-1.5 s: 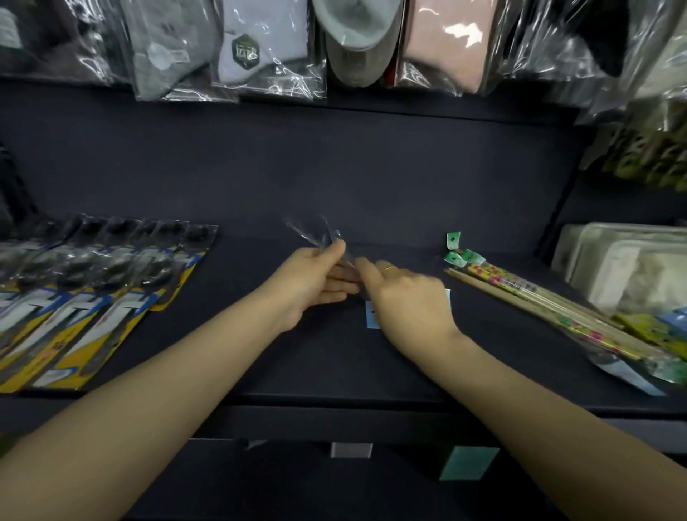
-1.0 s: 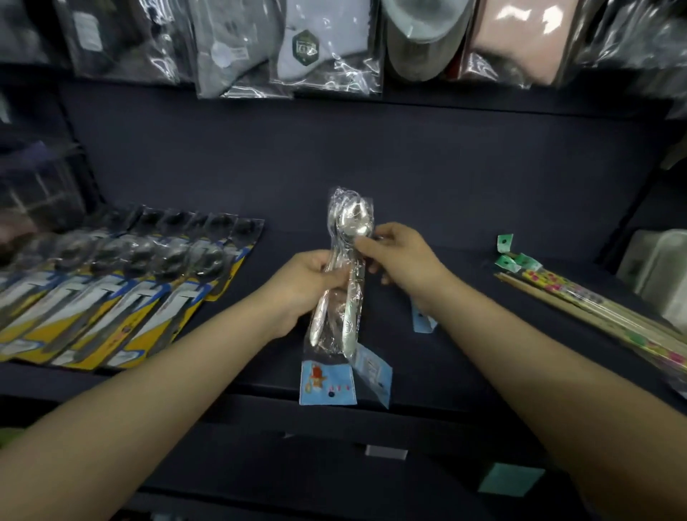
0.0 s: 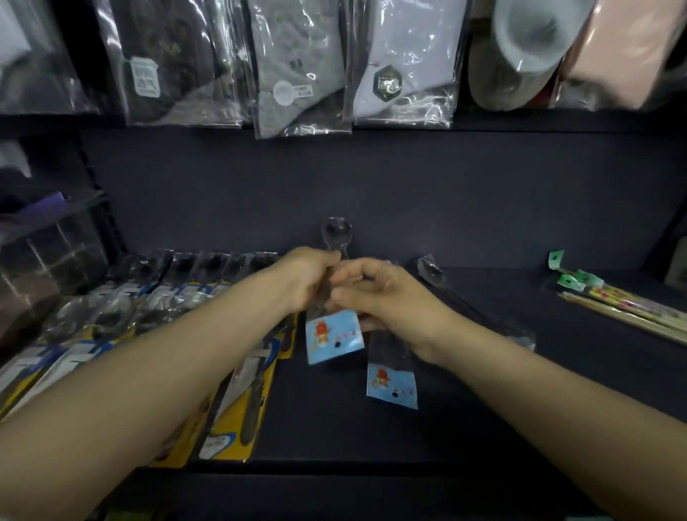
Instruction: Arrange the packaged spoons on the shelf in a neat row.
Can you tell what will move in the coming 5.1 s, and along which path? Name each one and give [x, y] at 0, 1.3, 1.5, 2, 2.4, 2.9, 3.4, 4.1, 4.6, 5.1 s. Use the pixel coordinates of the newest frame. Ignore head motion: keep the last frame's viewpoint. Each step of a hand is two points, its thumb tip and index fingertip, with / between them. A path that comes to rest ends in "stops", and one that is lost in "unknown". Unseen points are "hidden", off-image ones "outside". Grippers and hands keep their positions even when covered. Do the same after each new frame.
packaged spoon with blue tag: [334, 288] [342, 314] [350, 312] [335, 302] [331, 295] stops
packaged spoon with blue tag: [391, 344] [391, 344] [391, 344] [391, 344] [391, 344] [414, 408] [441, 472] [457, 452] [454, 381] [417, 343]
left hand: [340, 254]/[356, 265] [329, 328]/[343, 321] [350, 353]/[353, 316] [338, 339]/[335, 294] [368, 337]/[373, 296] [452, 499]/[411, 405] outside/[456, 475] [463, 480]/[459, 418] [458, 386]/[458, 367] [398, 376]/[412, 371]
right hand: [328, 296]/[328, 279] [334, 363]/[329, 352] [355, 348]/[337, 346] [346, 304]/[344, 281] [384, 317]/[372, 286] [403, 398]/[370, 346] [448, 489]/[404, 426] [456, 385]/[428, 399] [447, 393]/[432, 371] [441, 362]/[444, 370]

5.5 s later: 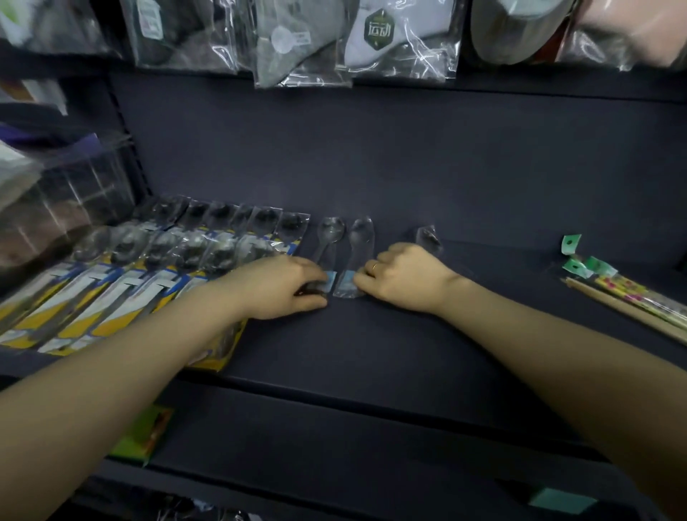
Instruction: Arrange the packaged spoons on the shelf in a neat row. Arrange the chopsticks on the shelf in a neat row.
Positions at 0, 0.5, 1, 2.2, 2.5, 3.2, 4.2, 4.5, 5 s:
packaged spoon with blue tag: [432, 242] [432, 242] [469, 282] [472, 293] [471, 289] [455, 299] [296, 316] stops
left hand: [327, 299]/[327, 278] [334, 301]/[342, 284] [363, 281]/[362, 269] [479, 339]/[492, 333] [482, 326]/[470, 297] [458, 317]/[448, 320] [281, 381]/[303, 321] [406, 409]/[408, 383] outside/[672, 463]
right hand: [389, 286]/[379, 287] [331, 296]/[347, 263] [468, 287]/[496, 299] [460, 271]/[464, 277] [449, 281]/[451, 294] [451, 290]/[447, 321] [308, 326]/[324, 330] [537, 367]/[525, 354] outside

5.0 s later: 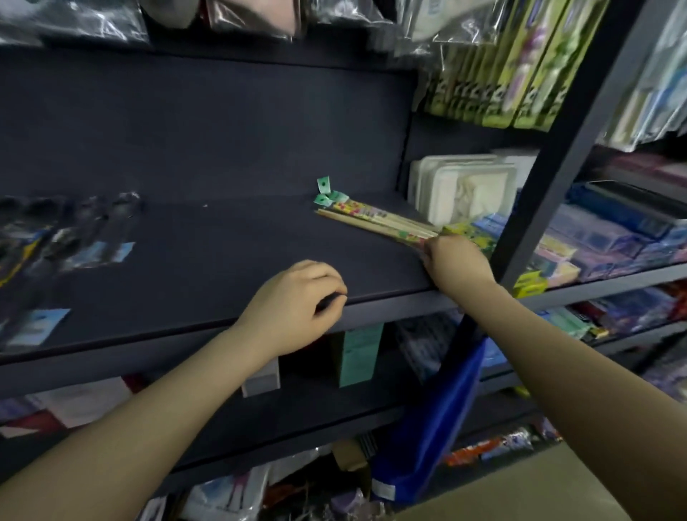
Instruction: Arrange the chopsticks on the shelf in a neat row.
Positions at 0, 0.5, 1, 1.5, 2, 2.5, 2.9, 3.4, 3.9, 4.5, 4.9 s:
packaged spoon with blue tag: [421, 249] [328, 257] [333, 270] [275, 281] [234, 261] [189, 268] [192, 290] [184, 278] [194, 295] [157, 284] [146, 270]
packaged wooden chopsticks with green tag: hidden [355, 249] [363, 247] [370, 245] [353, 239] [390, 242] stops
packaged wooden chopsticks with green tag: [370, 227] [329, 255] [314, 242] [343, 206] [321, 226] [349, 219] stops
packaged wooden chopsticks with green tag: hidden [453, 245] [453, 245] [453, 245] [385, 234] [357, 230] [361, 226] stops
left hand: [343, 295]/[345, 299] [308, 280]/[318, 247] [339, 300]/[344, 274] [273, 331]/[268, 314] [219, 289]/[222, 280] [183, 312]/[194, 303] [193, 335]/[206, 287] [145, 256]/[159, 260] [191, 309]/[197, 292] [169, 275]/[164, 276] [124, 263]/[131, 265]
right hand: [426, 245]/[432, 248] [329, 285]/[334, 296] [352, 244]/[355, 230] [363, 224]/[360, 212] [308, 246]/[309, 222] [299, 217]/[304, 211] [188, 268]/[192, 261] [199, 279]/[189, 268] [207, 267]/[193, 253] [159, 282]/[152, 268] [131, 269]/[154, 236]

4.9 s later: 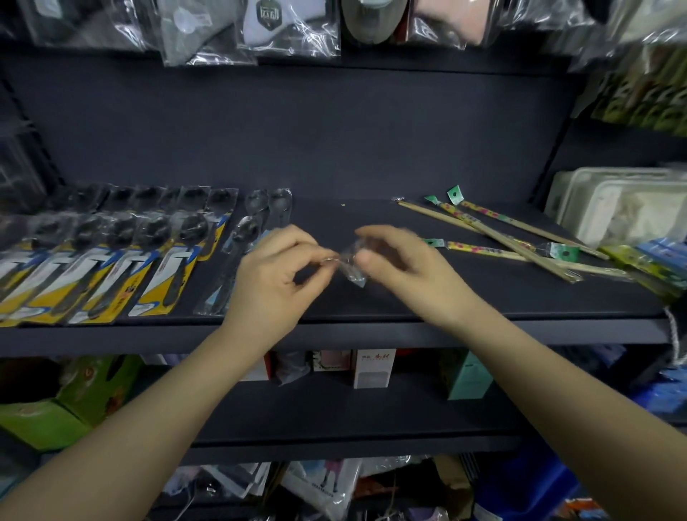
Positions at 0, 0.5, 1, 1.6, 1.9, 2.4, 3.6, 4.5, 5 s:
packaged spoon with blue tag: [350, 263] [303, 272] [290, 276] [278, 263] [273, 261] [266, 260] [271, 248] stops
packaged wooden chopsticks with green tag: [526, 258] [526, 258] [526, 258] [526, 258] [526, 258] [526, 258] [490, 278] [443, 246] [449, 249]
packaged wooden chopsticks with green tag: [485, 229] [485, 229] [485, 229] [485, 229] [485, 229] [485, 229] [468, 249] [461, 225] [437, 210]
packaged wooden chopsticks with green tag: [503, 238] [503, 238] [503, 238] [503, 238] [503, 238] [503, 238] [499, 223] [553, 204] [553, 204]
left hand: [332, 255]/[331, 256] [296, 288]/[298, 285] [258, 313]/[272, 306] [244, 310]/[270, 288] [262, 310]/[268, 289] [248, 298]/[271, 279] [478, 252]/[477, 234] [413, 206]/[400, 204] [368, 154]/[378, 152]
right hand: [343, 261]/[346, 232] [319, 267]/[323, 287] [289, 267]/[288, 240] [282, 221]/[280, 215] [274, 234]/[284, 216] [272, 281]/[273, 248] [468, 251]/[474, 247] [479, 229]/[477, 224] [441, 229]/[441, 224]

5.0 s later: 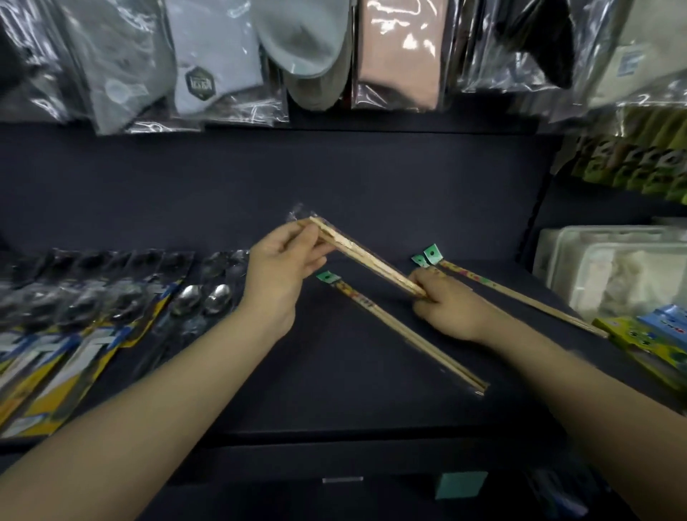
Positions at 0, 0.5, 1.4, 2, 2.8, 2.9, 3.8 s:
packaged wooden chopsticks with green tag: [403, 281] [382, 285] [416, 296] [423, 292] [371, 277] [389, 278] [448, 315]
left hand: [315, 225]/[326, 224] [292, 232]/[321, 233] [268, 232]/[318, 240] [333, 260]/[346, 262] [364, 271]/[345, 284] [372, 281]/[350, 290] [443, 346]/[415, 311]
right hand: [410, 302]/[409, 296] [351, 270]/[359, 294] [347, 263]/[360, 285] [350, 269]/[357, 283] [357, 281]/[355, 276] [382, 273]/[378, 253] [441, 307]/[441, 303]

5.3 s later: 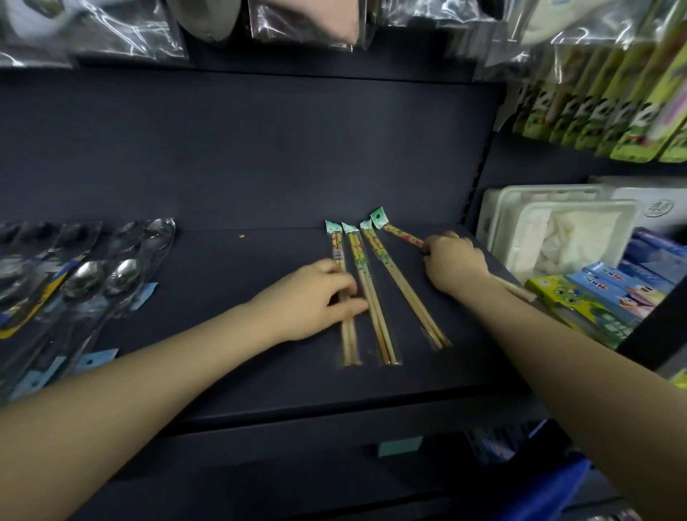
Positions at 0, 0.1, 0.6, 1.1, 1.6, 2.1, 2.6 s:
packaged wooden chopsticks with green tag: [343, 293] [324, 296] [333, 289] [337, 295] [360, 286] [408, 277] [423, 272]
packaged wooden chopsticks with green tag: [371, 293] [371, 293] [371, 293] [371, 293] [379, 289] [428, 278] [442, 272]
packaged wooden chopsticks with green tag: [406, 286] [406, 286] [406, 286] [406, 286] [398, 289] [448, 274] [459, 272]
packaged wooden chopsticks with green tag: [451, 258] [437, 265] [432, 279] [427, 280] [427, 279] [469, 272] [479, 271]
left hand: [367, 303]/[358, 293] [356, 295]/[339, 294] [341, 284]/[332, 267] [352, 294]/[348, 262] [379, 295]/[375, 255] [432, 281]/[419, 244] [374, 308]/[377, 285]
right hand: [431, 255]/[426, 248] [426, 255]/[415, 252] [419, 260]/[413, 259] [414, 262]/[406, 262] [386, 290]/[379, 257] [435, 269]/[436, 246] [421, 289]/[406, 263]

